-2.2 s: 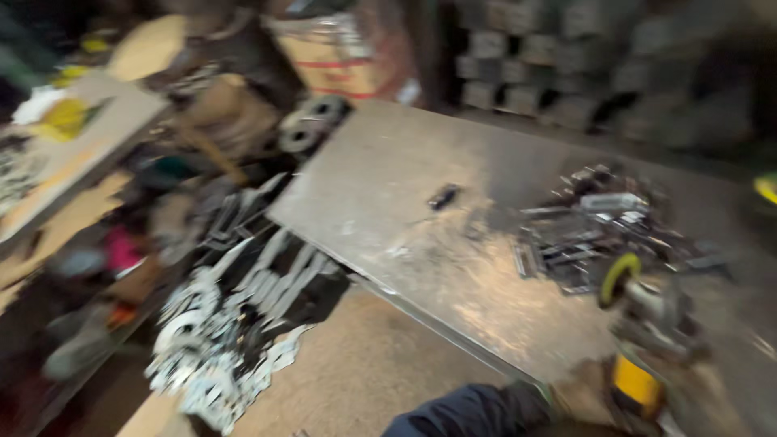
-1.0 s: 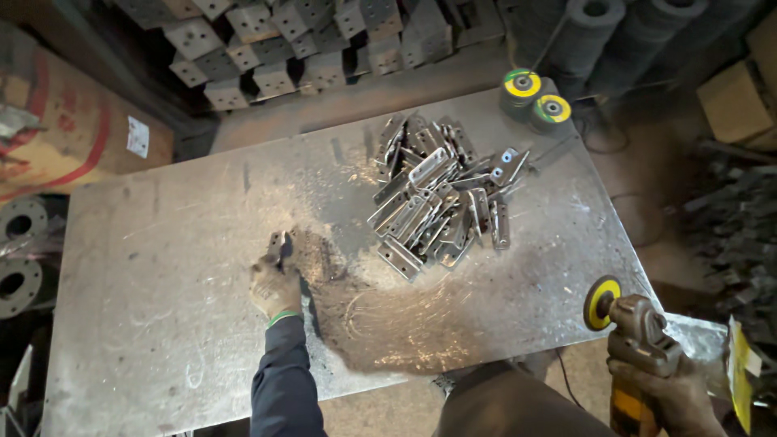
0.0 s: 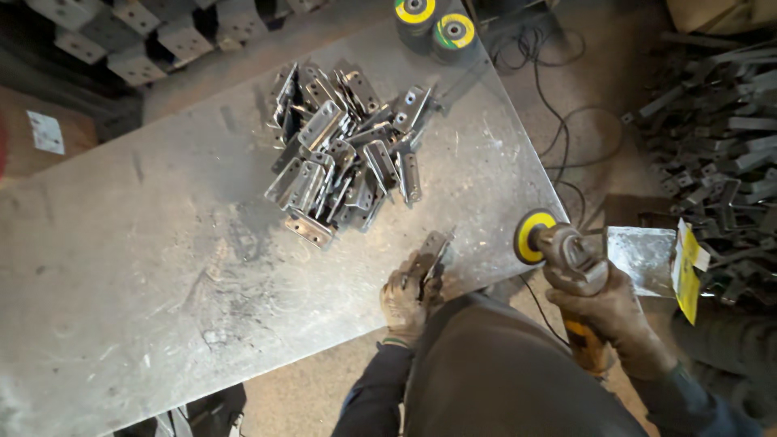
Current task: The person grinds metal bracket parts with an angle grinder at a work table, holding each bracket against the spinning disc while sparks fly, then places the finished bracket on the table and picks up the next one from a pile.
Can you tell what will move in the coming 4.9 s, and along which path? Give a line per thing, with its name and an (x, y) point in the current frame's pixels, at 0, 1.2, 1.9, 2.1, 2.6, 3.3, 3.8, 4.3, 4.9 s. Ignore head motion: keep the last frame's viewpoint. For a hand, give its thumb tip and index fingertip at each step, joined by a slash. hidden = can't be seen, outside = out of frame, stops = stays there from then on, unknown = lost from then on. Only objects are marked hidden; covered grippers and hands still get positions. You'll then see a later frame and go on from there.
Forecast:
angle grinder with yellow disc: (571, 265) (544, 253) (484, 256) (474, 258) (446, 239) (453, 226) (447, 237) (495, 249) (513, 244)
metal bracket with holes: (430, 260) (432, 255) (433, 251) (431, 257) (431, 257) (434, 251) (431, 256) (438, 246) (439, 246)
left hand: (434, 283)/(420, 261) (446, 280)/(402, 249) (444, 273)/(407, 242) (446, 275)/(413, 246) (444, 277)/(422, 252) (447, 272)/(416, 247) (442, 273)/(416, 246) (443, 270)/(415, 244) (445, 270)/(414, 239)
right hand: (552, 297)/(558, 261) (530, 286)/(548, 236) (496, 287)/(497, 236) (486, 286)/(486, 241) (460, 266)/(459, 225) (459, 256)/(467, 214) (460, 264)/(464, 225) (503, 282)/(508, 234) (517, 279)/(528, 230)

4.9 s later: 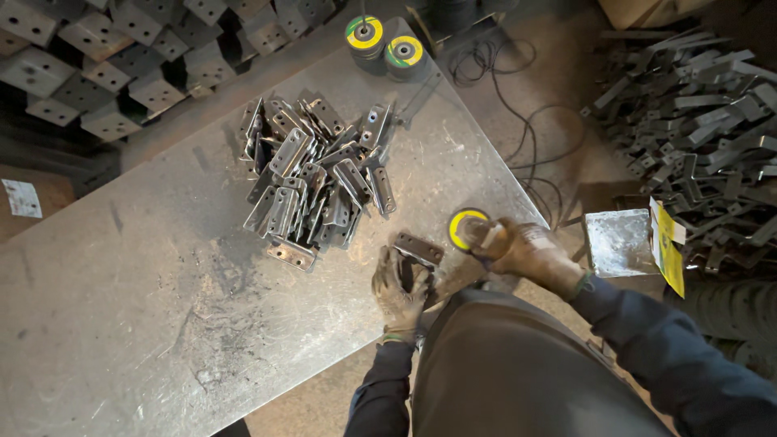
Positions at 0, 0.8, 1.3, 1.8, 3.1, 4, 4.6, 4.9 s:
angle grinder with yellow disc: (486, 238) (529, 251) (508, 259) (472, 269) (439, 237) (499, 256) (456, 230) (456, 231)
metal bracket with holes: (418, 251) (415, 259) (430, 261) (427, 263) (427, 265) (437, 255) (436, 260) (437, 261)
left hand: (427, 273)/(393, 247) (413, 268)/(398, 263) (435, 291)/(403, 245) (447, 286)/(409, 242) (447, 285)/(404, 244) (449, 278)/(415, 241) stops
right hand: (494, 270)/(498, 223) (526, 284)/(536, 239) (508, 294)/(515, 237) (487, 298)/(483, 258) (449, 267)/(456, 227) (509, 292)/(513, 245) (461, 260)/(466, 221) (468, 261)/(470, 218)

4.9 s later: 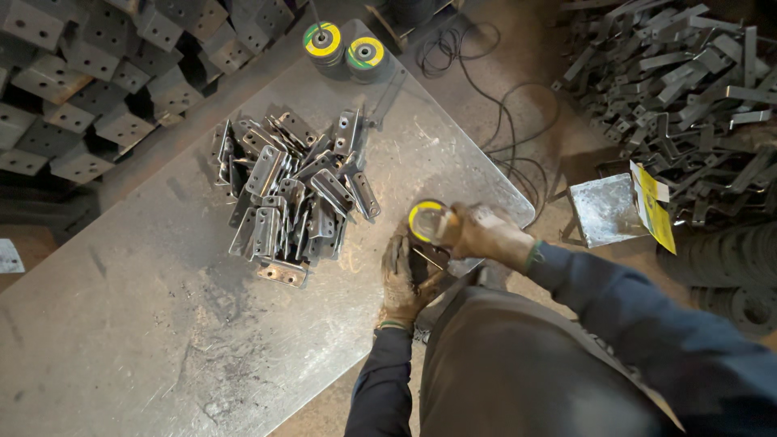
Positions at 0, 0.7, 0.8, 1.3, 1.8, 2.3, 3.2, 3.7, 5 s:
angle grinder with yellow disc: (442, 226) (429, 228) (430, 231) (432, 231) (449, 240) (452, 240) (528, 231) (543, 237) (439, 284)
metal bracket with holes: (427, 259) (424, 260) (424, 261) (426, 259) (429, 257) (430, 257) (419, 244) (403, 240) (419, 305)
left hand: (443, 273)/(404, 237) (442, 275)/(404, 237) (441, 272)/(403, 235) (443, 272)/(406, 237) (444, 274)/(403, 238) (443, 275)/(403, 240) (411, 265)/(398, 250) (416, 266)/(398, 242) (412, 317)/(408, 310)
right hand: (457, 255)/(454, 211) (445, 256)/(443, 217) (447, 258)/(442, 216) (450, 259)/(450, 220) (466, 269)/(458, 221) (468, 272)/(463, 226) (530, 268)/(534, 226) (542, 273)/(550, 228) (458, 308)/(440, 266)

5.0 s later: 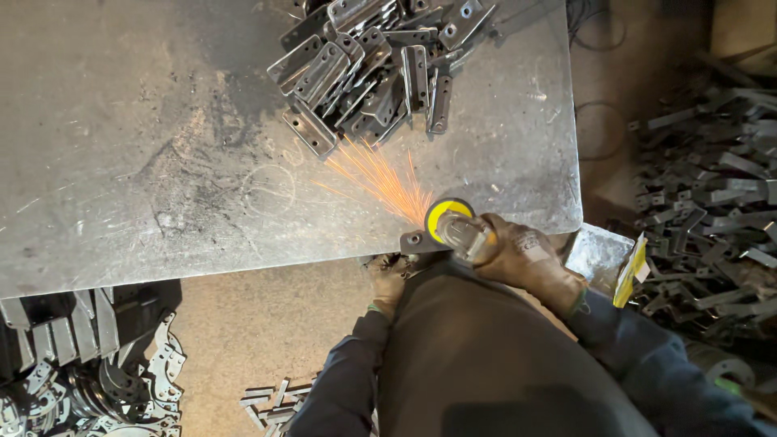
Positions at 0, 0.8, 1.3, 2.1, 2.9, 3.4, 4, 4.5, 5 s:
angle grinder with yellow disc: (469, 237) (471, 226) (460, 227) (445, 220) (499, 205) (481, 214) (512, 219) (521, 215) (517, 226)
metal bracket with holes: (422, 243) (427, 241) (422, 241) (422, 241) (387, 232) (438, 234) (444, 236) (444, 251) (457, 261)
left hand: (409, 250)/(409, 242) (410, 251)/(411, 245) (412, 252)/(412, 247) (409, 249)/(410, 249) (391, 244)/(387, 235) (439, 246)/(441, 238) (448, 246)/(447, 239) (441, 245)/(447, 246) (461, 267)/(447, 250)
right hand: (475, 269)/(479, 221) (474, 258)/(480, 212) (469, 264)/(470, 213) (455, 256)/(456, 201) (500, 246)/(503, 195) (483, 254)/(486, 198) (509, 259)/(521, 202) (514, 254)/(535, 198) (513, 268)/(531, 195)

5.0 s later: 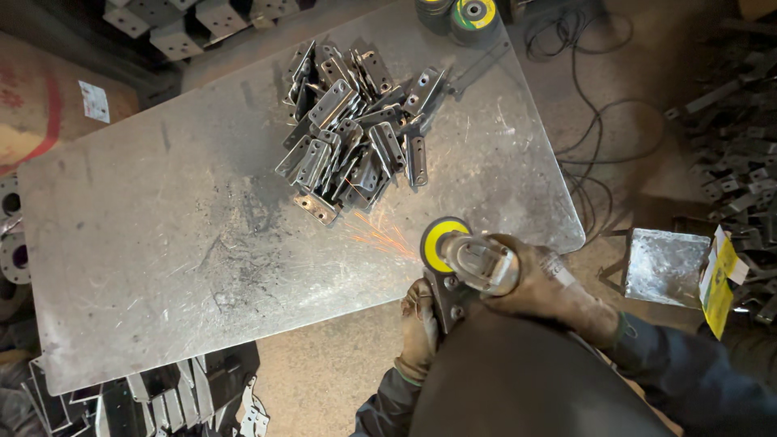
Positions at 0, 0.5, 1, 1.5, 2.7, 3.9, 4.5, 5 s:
angle grinder with yellow disc: (480, 261) (478, 260) (510, 256) (499, 268) (531, 259) (521, 250) (470, 257) (494, 254)
metal bracket with holes: (448, 299) (452, 297) (452, 296) (443, 290) (446, 301) (425, 288) (431, 284) (438, 288)
left hand: (452, 304)/(437, 290) (460, 306)/(440, 287) (428, 282)/(440, 279) (437, 293)/(433, 275) (443, 296)/(447, 288) (415, 304)/(414, 291) (423, 298)/(420, 297) (428, 301)/(428, 299)
right hand: (483, 301)/(488, 230) (490, 302)/(490, 234) (511, 294)/(522, 240) (502, 307)/(506, 231) (539, 303)/(512, 260) (520, 289)/(515, 259) (469, 292)/(474, 240) (494, 293)/(512, 241)

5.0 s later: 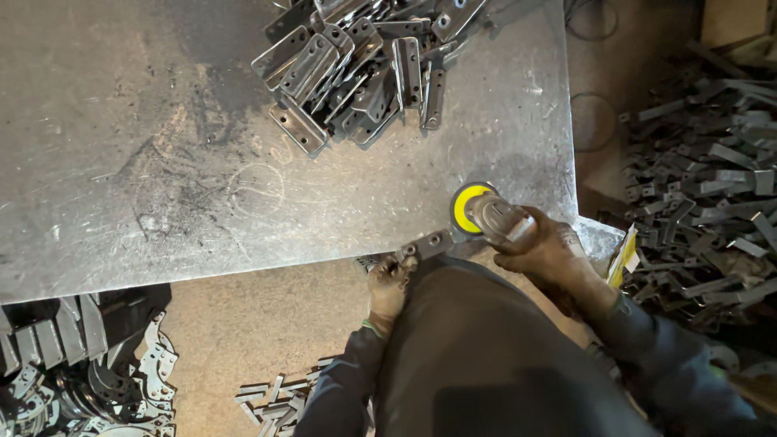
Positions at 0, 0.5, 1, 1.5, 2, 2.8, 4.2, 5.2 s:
angle grinder with yellow disc: (501, 221) (521, 241) (550, 241) (568, 237) (575, 237) (533, 238) (541, 232) (543, 231)
metal bracket with holes: (425, 246) (435, 255) (459, 256) (437, 236) (416, 220) (409, 242) (413, 233) (451, 240)
left hand: (412, 259)/(412, 257) (439, 262)/(438, 245) (452, 269)/(455, 247) (423, 250)/(416, 232) (392, 240)/(397, 237) (397, 272)/(395, 263) (400, 237)/(409, 223) (457, 256)/(457, 251)
right hand: (498, 262)/(520, 210) (516, 289)/(512, 235) (547, 288)/(532, 236) (555, 277)/(551, 244) (560, 278)/(555, 237) (525, 275)/(532, 235) (528, 268)/(534, 231) (530, 267)/(548, 213)

